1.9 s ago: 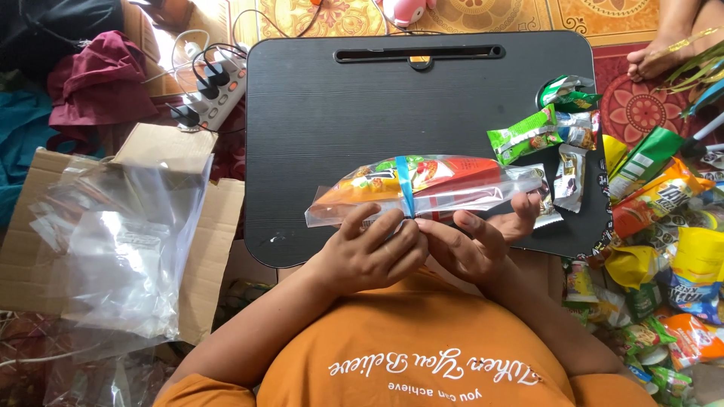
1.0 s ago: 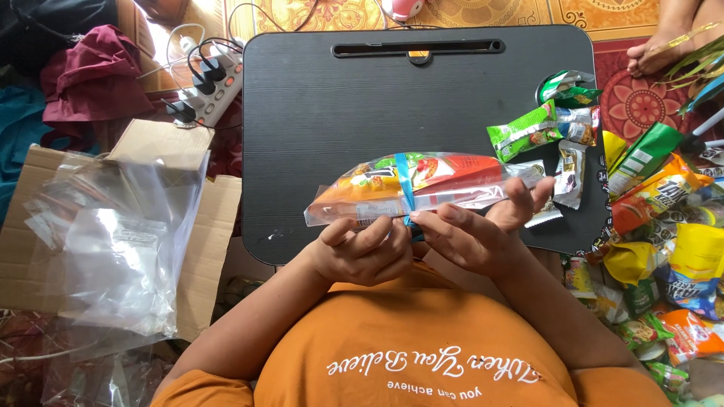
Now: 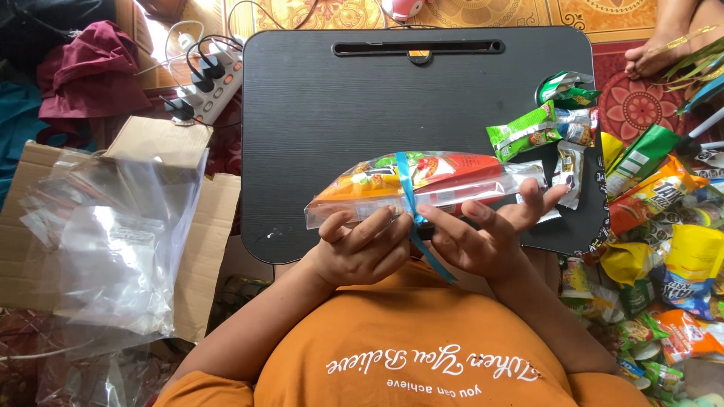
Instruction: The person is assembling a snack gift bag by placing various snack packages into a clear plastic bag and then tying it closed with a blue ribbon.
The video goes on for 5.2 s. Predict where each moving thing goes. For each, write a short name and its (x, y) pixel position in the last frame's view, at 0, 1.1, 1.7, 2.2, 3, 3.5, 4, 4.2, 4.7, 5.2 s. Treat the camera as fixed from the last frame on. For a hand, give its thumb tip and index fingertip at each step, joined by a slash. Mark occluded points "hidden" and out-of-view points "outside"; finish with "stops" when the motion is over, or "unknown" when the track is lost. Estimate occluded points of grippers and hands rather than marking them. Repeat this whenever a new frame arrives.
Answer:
left hand: (405, 232)/(408, 233) (376, 233)/(397, 222) (379, 228)/(389, 222) (393, 244)/(391, 233) (376, 223)/(394, 220) (378, 220)/(391, 215) (376, 220)/(390, 216) (374, 221)/(388, 219) (375, 220)/(388, 221) (268, 226)/(255, 223)
right hand: (433, 224)/(424, 213) (434, 218)/(436, 214) (436, 227)/(454, 206) (431, 215)/(447, 214) (435, 225)/(450, 216) (449, 221)/(458, 211) (461, 219)/(468, 211) (457, 221)/(462, 214) (453, 220)/(466, 214) (556, 218)/(572, 218)

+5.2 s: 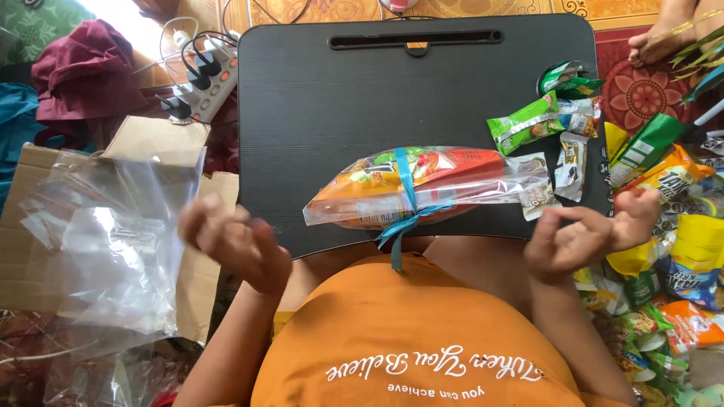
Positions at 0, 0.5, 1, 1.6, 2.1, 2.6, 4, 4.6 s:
clear plastic bag of snacks: (421, 187) (421, 187) (421, 187) (417, 186) (394, 169) (392, 153) (399, 152) (402, 160)
blue ribbon: (412, 205) (412, 205) (412, 205) (410, 201) (389, 149) (408, 126) (404, 130) (398, 144)
left hand: (259, 228)/(246, 224) (264, 183)/(249, 169) (272, 215)/(296, 172) (375, 221)/(345, 167) (352, 184)/(338, 184) (432, 190)/(410, 127) (417, 184)/(393, 131) (384, 186)/(375, 131)
right hand: (553, 212)/(570, 213) (474, 221)/(490, 222) (487, 227)/(477, 204) (454, 211)/(456, 199) (455, 197)/(467, 179) (407, 199)/(415, 136) (416, 187)/(415, 134) (453, 187)/(451, 134)

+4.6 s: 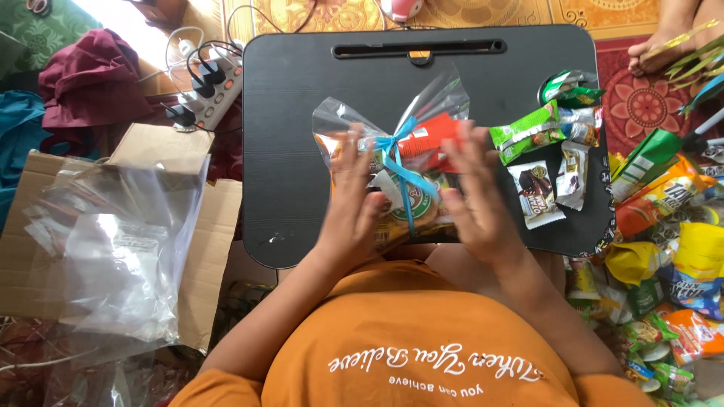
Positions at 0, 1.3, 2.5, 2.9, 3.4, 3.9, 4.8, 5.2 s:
clear plastic bag of snacks: (398, 167) (410, 167) (391, 166) (390, 161) (393, 150) (394, 147) stops
blue ribbon: (394, 151) (388, 154) (402, 170) (395, 169) (402, 147) (403, 142) (397, 152) (403, 148)
left hand: (381, 193)/(371, 139) (381, 213)/(381, 198) (328, 169)/(321, 156) (357, 164)/(325, 115) (412, 173)/(398, 121) (411, 173)/(399, 121) (428, 202)/(382, 116) (444, 211)/(401, 129)
right hand: (448, 193)/(445, 142) (481, 190)/(480, 192) (473, 193)/(468, 177) (455, 185)/(454, 148) (417, 173)/(407, 131) (419, 173)/(406, 131) (416, 182)/(429, 116) (404, 183)/(409, 128)

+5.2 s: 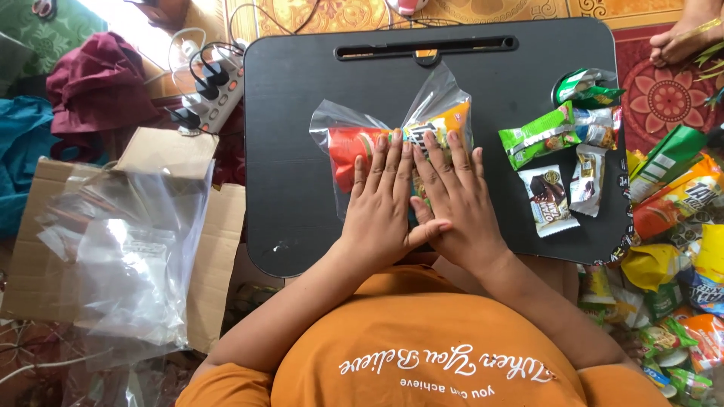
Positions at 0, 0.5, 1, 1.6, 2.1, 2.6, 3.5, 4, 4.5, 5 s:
clear plastic bag of snacks: (400, 158) (402, 161) (394, 174) (395, 172) (396, 170) (395, 171) (394, 174) (395, 174) (397, 172) (401, 179)
blue ribbon: (408, 164) (411, 173) (395, 181) (396, 181) (398, 179) (396, 180) (396, 183) (396, 184) (398, 179) (411, 188)
left hand: (450, 229)/(406, 145) (437, 224)/(406, 151) (301, 179)/(293, 152) (320, 181)/(312, 152) (323, 181)/(316, 153) (319, 172)/(316, 155) (322, 183)/(319, 163) (309, 177)/(312, 163) (329, 154)/(332, 153) (357, 199)/(328, 154)
right hand: (409, 200)/(414, 145) (423, 202)/(425, 153) (496, 164)/(476, 138) (489, 164)/(464, 144) (473, 166)/(461, 148) (479, 164)/(468, 144) (473, 167)/(460, 151) (481, 165)/(465, 149) (486, 163)/(468, 146) (493, 165)/(477, 145)

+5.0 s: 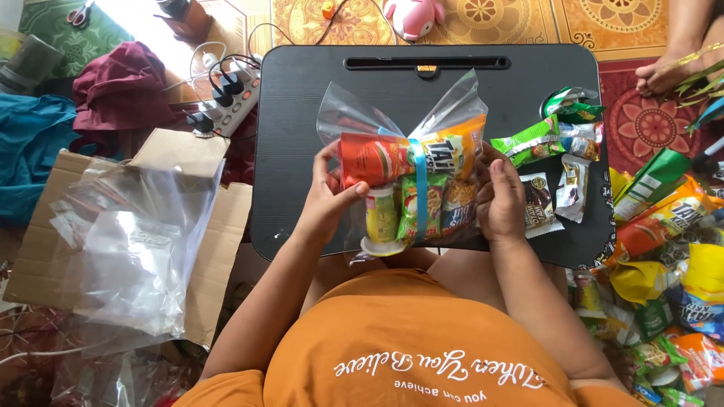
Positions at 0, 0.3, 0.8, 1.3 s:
clear plastic bag of snacks: (412, 174) (410, 184) (276, 77) (260, 75)
blue ribbon: (421, 183) (420, 191) (306, 61) (288, 55)
left hand: (369, 189)/(344, 147) (383, 191)/(360, 156) (287, 102)/(233, 93) (300, 126)/(227, 114)

